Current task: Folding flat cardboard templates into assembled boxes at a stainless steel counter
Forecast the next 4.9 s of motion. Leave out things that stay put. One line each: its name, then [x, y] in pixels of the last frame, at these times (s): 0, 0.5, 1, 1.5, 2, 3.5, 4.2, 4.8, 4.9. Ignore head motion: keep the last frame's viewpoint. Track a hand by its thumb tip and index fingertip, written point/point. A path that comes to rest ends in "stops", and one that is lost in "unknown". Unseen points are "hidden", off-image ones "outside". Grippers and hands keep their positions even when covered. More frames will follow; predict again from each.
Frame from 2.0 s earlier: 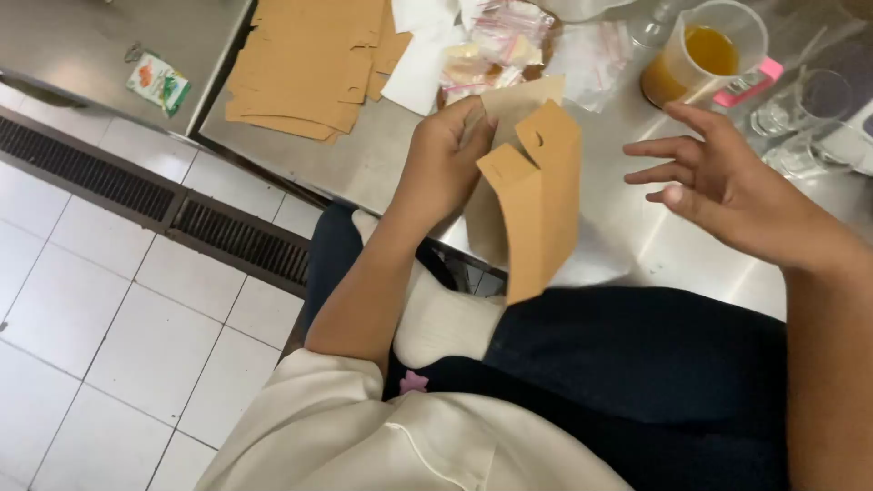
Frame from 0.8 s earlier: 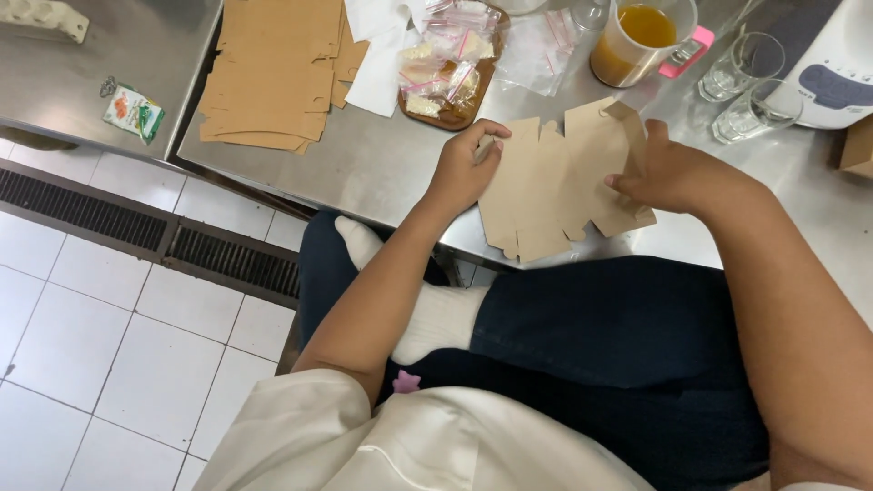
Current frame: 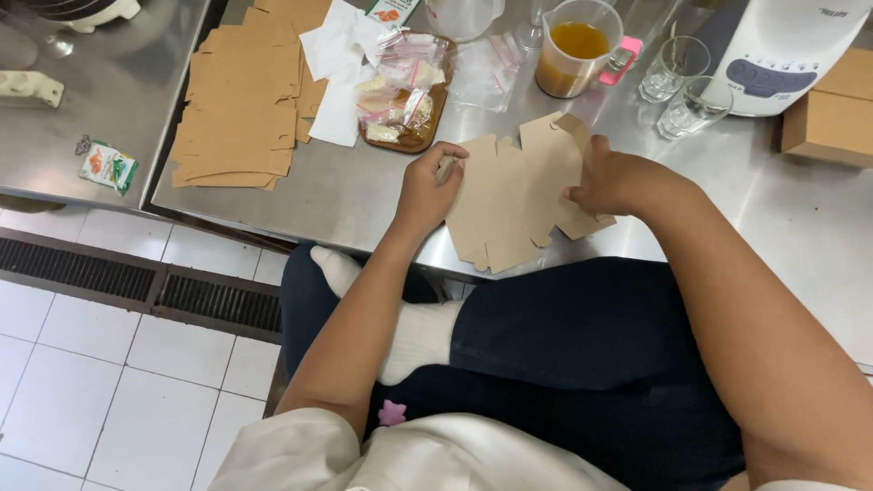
brown die-cut cardboard box template: [521, 192] [520, 192] [523, 191] [522, 192] [525, 190] [525, 183] [501, 182] [523, 167] [520, 170]
left hand: [457, 161]/[466, 154] [457, 161]/[467, 156] [457, 162]/[467, 157] [459, 160]/[467, 156] [457, 158]/[467, 154] [468, 169]/[467, 149] [451, 191]/[487, 175] [543, 180]/[558, 155] [569, 151]/[572, 139]
right hand: [568, 196]/[596, 154] [578, 196]/[604, 151] [574, 194]/[599, 154] [575, 199]/[599, 159] [577, 197]/[602, 153] [627, 163]/[621, 166] [620, 198]/[625, 179] [602, 148]/[604, 125] [604, 154]/[605, 135]

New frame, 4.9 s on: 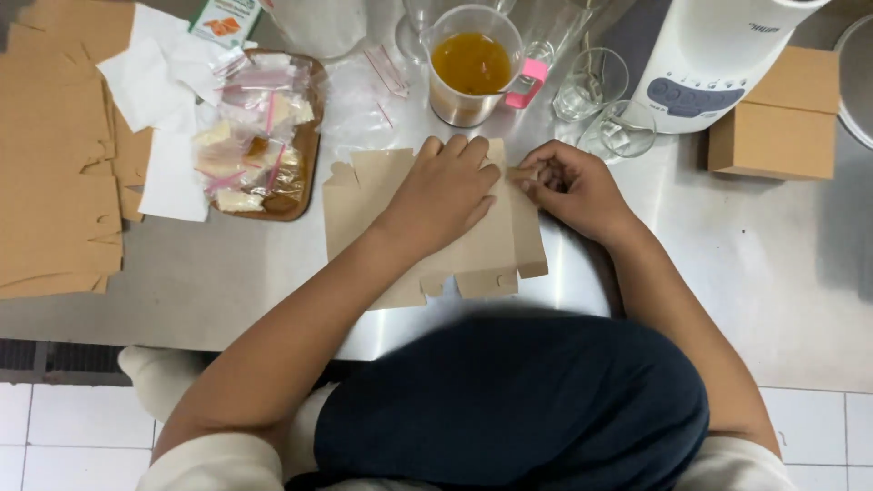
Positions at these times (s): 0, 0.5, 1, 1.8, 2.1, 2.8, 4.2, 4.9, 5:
brown die-cut cardboard box template: [434, 222] [419, 196] [411, 202] [412, 207] [414, 201] [411, 196] [415, 203] [411, 195] [410, 195]
left hand: [486, 198]/[487, 180] [485, 204]/[497, 175] [495, 212]/[497, 177] [502, 222]/[502, 161] [503, 224]/[511, 154] [503, 224]/[509, 157] [503, 224]/[509, 156] [499, 223]/[505, 163] [500, 224]/[508, 156]
right hand: [526, 189]/[523, 167] [522, 203]/[517, 184] [519, 195]/[515, 178] [519, 203]/[504, 177] [526, 205]/[507, 183] [528, 205]/[514, 181] [542, 206]/[532, 193] [540, 200]/[525, 195] [543, 208]/[525, 191]

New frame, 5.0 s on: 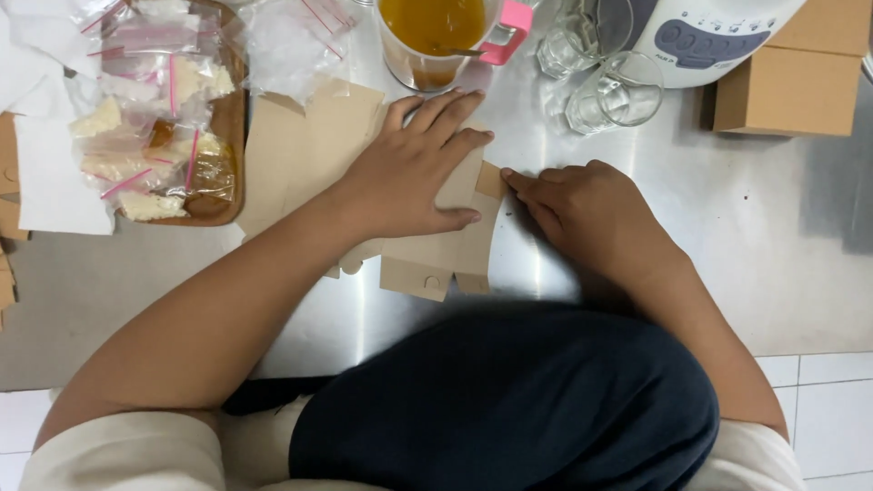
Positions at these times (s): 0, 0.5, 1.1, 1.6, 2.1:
right hand: [527, 199]/[507, 178] [504, 200]/[489, 166] [530, 204]/[509, 176] [530, 206]/[509, 176] [524, 196]/[512, 180]

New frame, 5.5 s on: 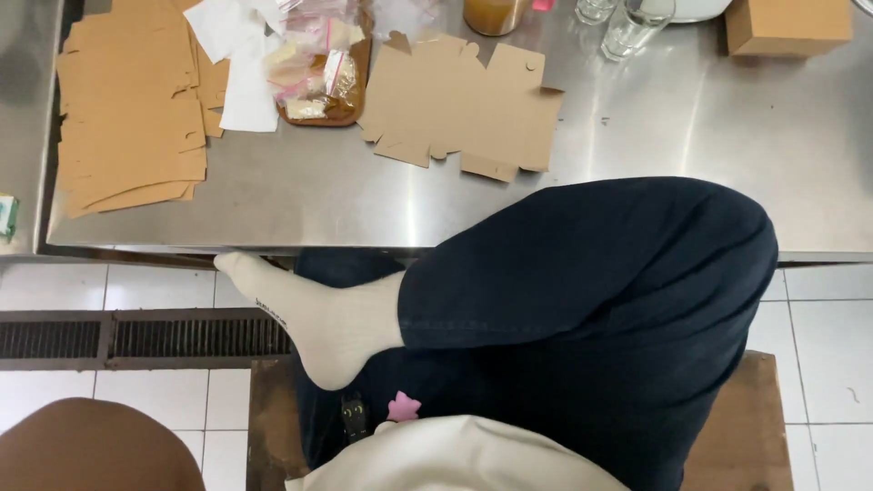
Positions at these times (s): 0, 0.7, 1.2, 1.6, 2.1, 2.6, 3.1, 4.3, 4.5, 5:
brown die-cut cardboard box template: [461, 106] [461, 106] [463, 115] [466, 136] [475, 150] [462, 140] [472, 170] [431, 186] stops

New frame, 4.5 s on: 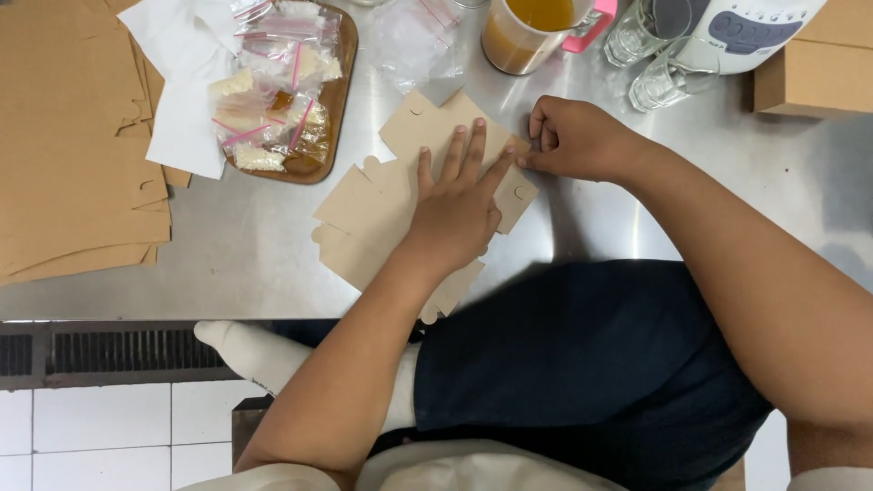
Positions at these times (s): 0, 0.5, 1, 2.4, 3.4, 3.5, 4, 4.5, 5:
brown die-cut cardboard box template: [420, 202] [420, 204] [420, 202] [450, 166] [499, 177] [502, 178] [502, 175] [503, 183] [503, 182]
left hand: [487, 204]/[506, 151] [488, 202]/[512, 147] [489, 199]/[515, 145] [446, 133]/[386, 59] [469, 118]/[463, 107] [482, 111]/[477, 101] [499, 73]/[503, 71] [502, 73]/[506, 77] [506, 72]/[508, 77]
right hand: [530, 159]/[536, 141] [523, 166]/[542, 146] [528, 147]/[544, 144] [539, 103]/[535, 80] [557, 84]/[544, 92] [570, 89]/[555, 95] [585, 80]/[571, 79] [600, 71]/[583, 92] [599, 81]/[583, 95]

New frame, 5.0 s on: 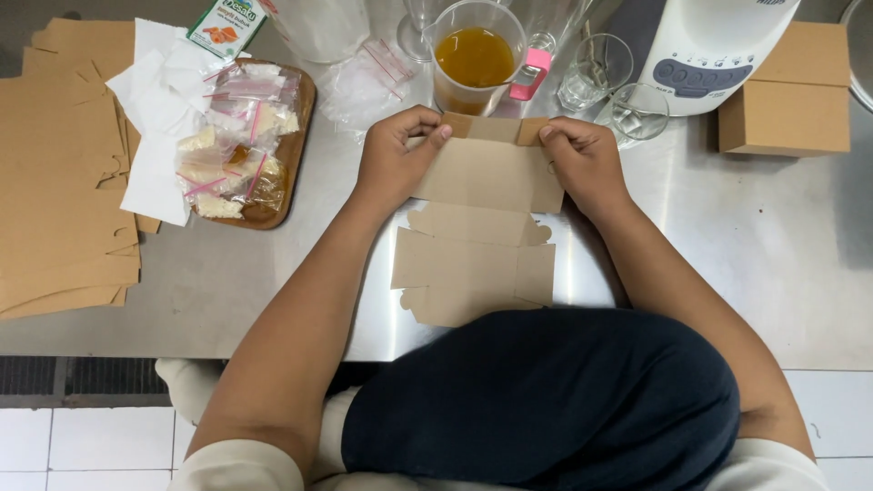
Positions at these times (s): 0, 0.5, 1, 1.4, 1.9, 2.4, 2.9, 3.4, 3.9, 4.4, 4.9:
brown die-cut cardboard box template: [479, 221] [482, 217] [484, 221] [481, 215] [480, 217] [484, 216] [472, 220] [466, 218] [424, 229] [436, 240] [439, 234]
left hand: [447, 125]/[451, 129] [448, 124]/[454, 128] [451, 129]/[457, 131] [448, 127]/[448, 133] [447, 126]/[440, 139] [446, 132]/[440, 122] [440, 135]/[445, 134] [450, 134]/[439, 97] [448, 154]/[450, 112] [457, 167]/[445, 162] [457, 161]/[441, 160]
right hand: [549, 129]/[533, 142] [556, 126]/[540, 148] [556, 122]/[542, 137] [547, 134]/[542, 151] [542, 134]/[543, 150] [540, 139]/[548, 125] [550, 145]/[531, 143] [531, 152]/[536, 140] [513, 204]/[513, 199] [520, 212]/[526, 220] [521, 196]/[528, 210]

